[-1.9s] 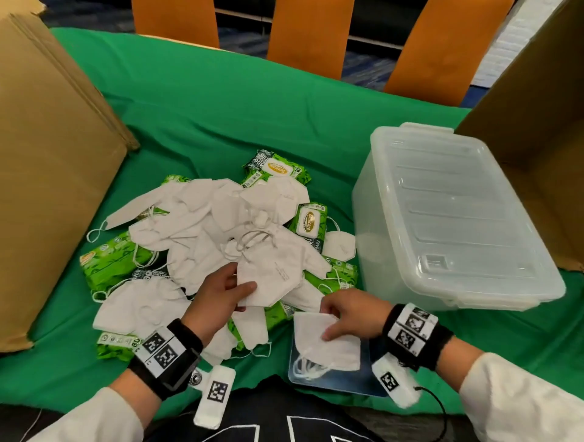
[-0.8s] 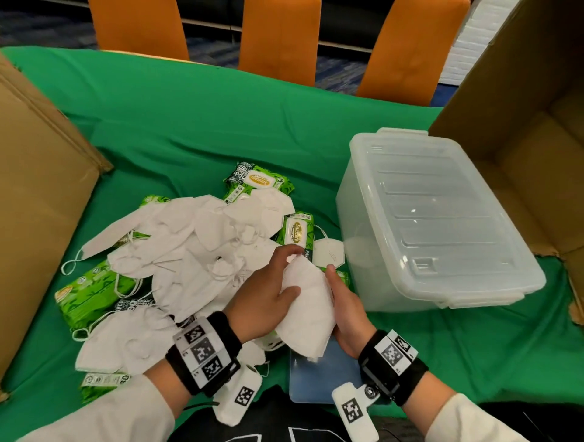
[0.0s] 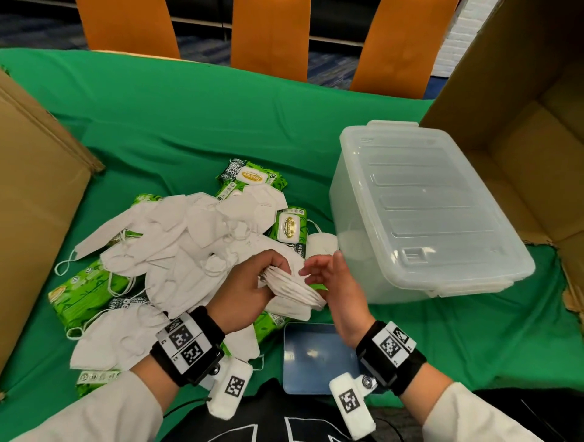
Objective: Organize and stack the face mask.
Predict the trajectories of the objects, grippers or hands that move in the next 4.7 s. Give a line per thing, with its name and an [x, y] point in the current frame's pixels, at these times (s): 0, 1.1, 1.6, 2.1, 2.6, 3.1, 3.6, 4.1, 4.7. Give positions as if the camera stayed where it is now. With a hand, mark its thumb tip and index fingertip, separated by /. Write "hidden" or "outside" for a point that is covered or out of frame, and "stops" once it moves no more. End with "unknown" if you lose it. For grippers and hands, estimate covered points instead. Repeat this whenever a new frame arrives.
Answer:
stack of white face masks: [293, 290] [329, 320] [324, 334] [325, 333] [325, 337] [318, 338] stops
left hand: [278, 290]/[287, 276] [315, 333]/[319, 305] [304, 348]/[313, 314] [313, 340]/[312, 316] [315, 346]/[313, 321] [306, 348]/[306, 314] [305, 344]/[305, 313] [302, 348]/[303, 313] [306, 341]/[306, 319]
right hand: [328, 252]/[306, 264] [328, 340]/[331, 320] [335, 359]/[325, 339] [341, 320]/[322, 325] [346, 316]/[326, 327] [346, 318]/[327, 328] [346, 317]/[333, 330] [350, 315]/[326, 327] [351, 315]/[333, 332]

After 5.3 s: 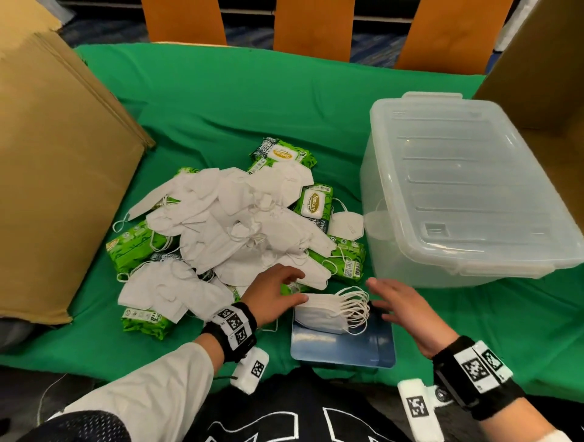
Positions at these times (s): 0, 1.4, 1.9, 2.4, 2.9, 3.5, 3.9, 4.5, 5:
white folded face mask: [207, 243] [209, 238] [151, 235] [139, 222] [133, 246] [180, 236] [191, 255] [197, 247] [209, 265]
white folded face mask: [242, 268] [230, 271] [254, 232] [257, 228] hidden hidden hidden hidden hidden
white folded face mask: hidden hidden [195, 267] [191, 274] [200, 250] [184, 238] [194, 257] [198, 249] [210, 266]
left hand: [306, 296]/[303, 277] [190, 242]/[192, 232] [135, 229]/[136, 221] [118, 209]/[122, 219] [113, 243]/[109, 229] [167, 235]/[161, 224] [181, 245]/[187, 227] [181, 242]/[180, 219] [198, 268]/[198, 220]
right hand: [368, 279]/[363, 283] [241, 272]/[254, 266] [265, 230]/[267, 223] [188, 277]/[197, 266] [219, 241]/[212, 217] [196, 228]/[206, 222] [208, 233]/[204, 225] [206, 269]/[205, 262] [254, 248]/[256, 251]

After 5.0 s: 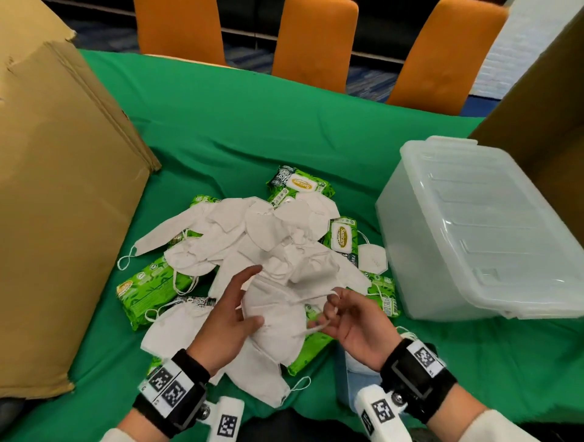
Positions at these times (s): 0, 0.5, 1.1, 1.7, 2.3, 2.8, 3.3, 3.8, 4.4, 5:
stack of white face masks: [363, 363] [363, 363] [363, 363] [363, 363] [399, 363] [401, 365] [416, 368] [392, 364] stops
white folded face mask: [275, 319] [359, 319] [408, 335] [412, 351] [388, 368] hidden hidden hidden hidden hidden
white folded face mask: [276, 320] [357, 320] [405, 335] [408, 350] [386, 363] hidden hidden hidden hidden hidden
white folded face mask: [171, 331] [171, 331] [171, 331] [171, 331] [171, 331] [171, 331] [171, 331] [171, 331] [177, 332] [194, 266]
white folded face mask: hidden hidden hidden hidden hidden hidden hidden hidden [253, 335] [277, 314]
left hand: [259, 321]/[260, 268] [332, 312]/[363, 270] [382, 313]/[383, 293] [390, 338]/[389, 322] [358, 376]/[370, 365] [373, 371]/[377, 323] [381, 367]/[377, 322] [302, 338]/[298, 320] [170, 339]/[158, 324] [178, 274]/[170, 251]
right hand: [330, 301]/[334, 304] [368, 324]/[376, 324] [465, 317]/[469, 307] [450, 323]/[447, 324] [426, 345]/[421, 351] [411, 341]/[388, 349] [426, 341]/[406, 349] [426, 326]/[408, 316] [257, 337]/[261, 327] [294, 300]/[290, 295]

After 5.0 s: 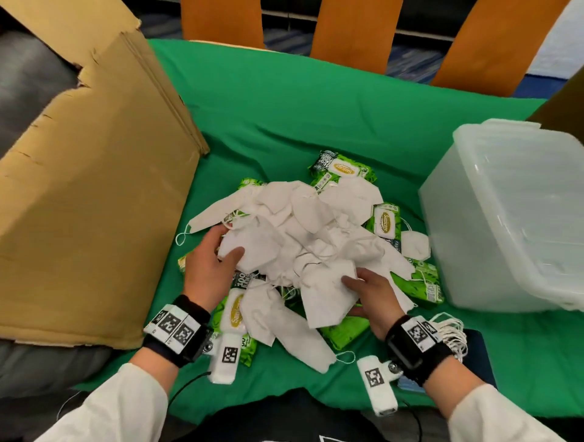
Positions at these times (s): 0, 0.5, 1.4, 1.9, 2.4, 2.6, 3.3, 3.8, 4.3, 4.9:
white folded face mask: [251, 243] [362, 298] [310, 257] [338, 266] [352, 273] [351, 282] [358, 282] [361, 289] [403, 309] [438, 349]
white folded face mask: [328, 292] [370, 291] [390, 275] [364, 275] [358, 277] [357, 287] [360, 285] [363, 292] [406, 313] [441, 352]
left hand: [241, 249]/[234, 227] [347, 325]/[366, 311] [292, 268]/[287, 245] [324, 274]/[327, 254] [346, 273]/[336, 245] [348, 272]/[340, 264] [345, 259]/[343, 262] [350, 274]/[353, 268] [389, 292]/[396, 286] [422, 350]/[421, 343]
right hand: [344, 279]/[340, 275] [385, 283]/[373, 276] [408, 287]/[403, 272] [377, 284]/[375, 270] [368, 274]/[372, 262] [374, 268]/[375, 253] [382, 283]/[391, 277] [391, 281]/[397, 286] [441, 309]/[450, 313] [475, 352]/[479, 347]

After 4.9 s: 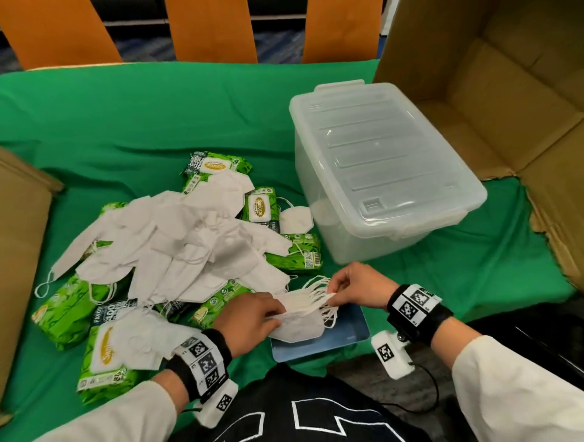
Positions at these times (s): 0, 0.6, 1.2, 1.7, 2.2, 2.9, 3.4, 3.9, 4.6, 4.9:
stack of white face masks: [305, 308] [307, 311] [311, 308] [309, 308] [273, 302] stops
white folded face mask: [153, 274] [153, 274] [153, 274] [153, 274] [153, 274] [152, 274] [112, 255] [82, 271] [94, 271] [117, 263]
white folded face mask: hidden hidden hidden hidden [184, 272] [186, 276] [187, 257] [199, 271] [200, 281] [185, 284]
long white face mask: hidden hidden hidden hidden hidden hidden [129, 230] [87, 251] [121, 290] [126, 303]
left hand: [280, 321]/[284, 314] [277, 336]/[286, 320] [300, 317]/[297, 282] [298, 321]/[294, 280] [194, 297]/[192, 290] [150, 299]/[127, 279] [112, 249]/[85, 271] [69, 272]/[45, 264] [79, 286]/[61, 256] [90, 275]/[85, 253]
right hand: [328, 306]/[331, 299] [333, 297]/[339, 295] [326, 282]/[307, 295] [329, 280]/[318, 292] [274, 271]/[267, 272] [193, 306]/[197, 279] [189, 244]/[185, 248] [204, 269]/[203, 258] [215, 284]/[213, 266] [204, 269]/[200, 266]

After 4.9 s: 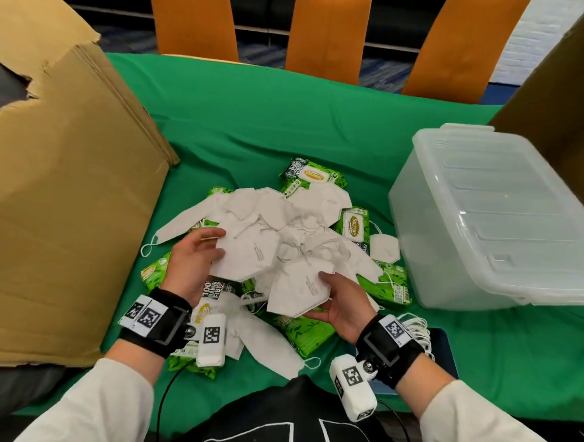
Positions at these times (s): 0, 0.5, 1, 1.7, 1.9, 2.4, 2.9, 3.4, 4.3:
stack of white face masks: [409, 332] [409, 332] [409, 332] [409, 332] [409, 332] [409, 332] [409, 332] [409, 332] [410, 348]
white folded face mask: [245, 249] [296, 262] [305, 271] [304, 300] [305, 299] [304, 309] [314, 310] [385, 320] [392, 358]
white folded face mask: [299, 286] [304, 283] [308, 275] [306, 302] [307, 301] [306, 311] [317, 311] [392, 322] [401, 356]
long white face mask: [244, 290] [255, 317] stops
left hand: [222, 254]/[225, 233] [281, 260]/[282, 248] [294, 274]/[274, 244] [281, 290]/[292, 279] [282, 287]/[294, 277] [281, 298]/[286, 295] [293, 297]/[303, 289] [364, 311]/[372, 306] [376, 370]/[376, 363]
right hand: [318, 277]/[314, 273] [327, 263]/[321, 257] [318, 279]/[319, 256] [342, 253]/[352, 265] [331, 285]/[340, 276] [332, 270]/[343, 275] [362, 263]/[370, 276] [408, 318]/[414, 316] [441, 361]/[441, 358]

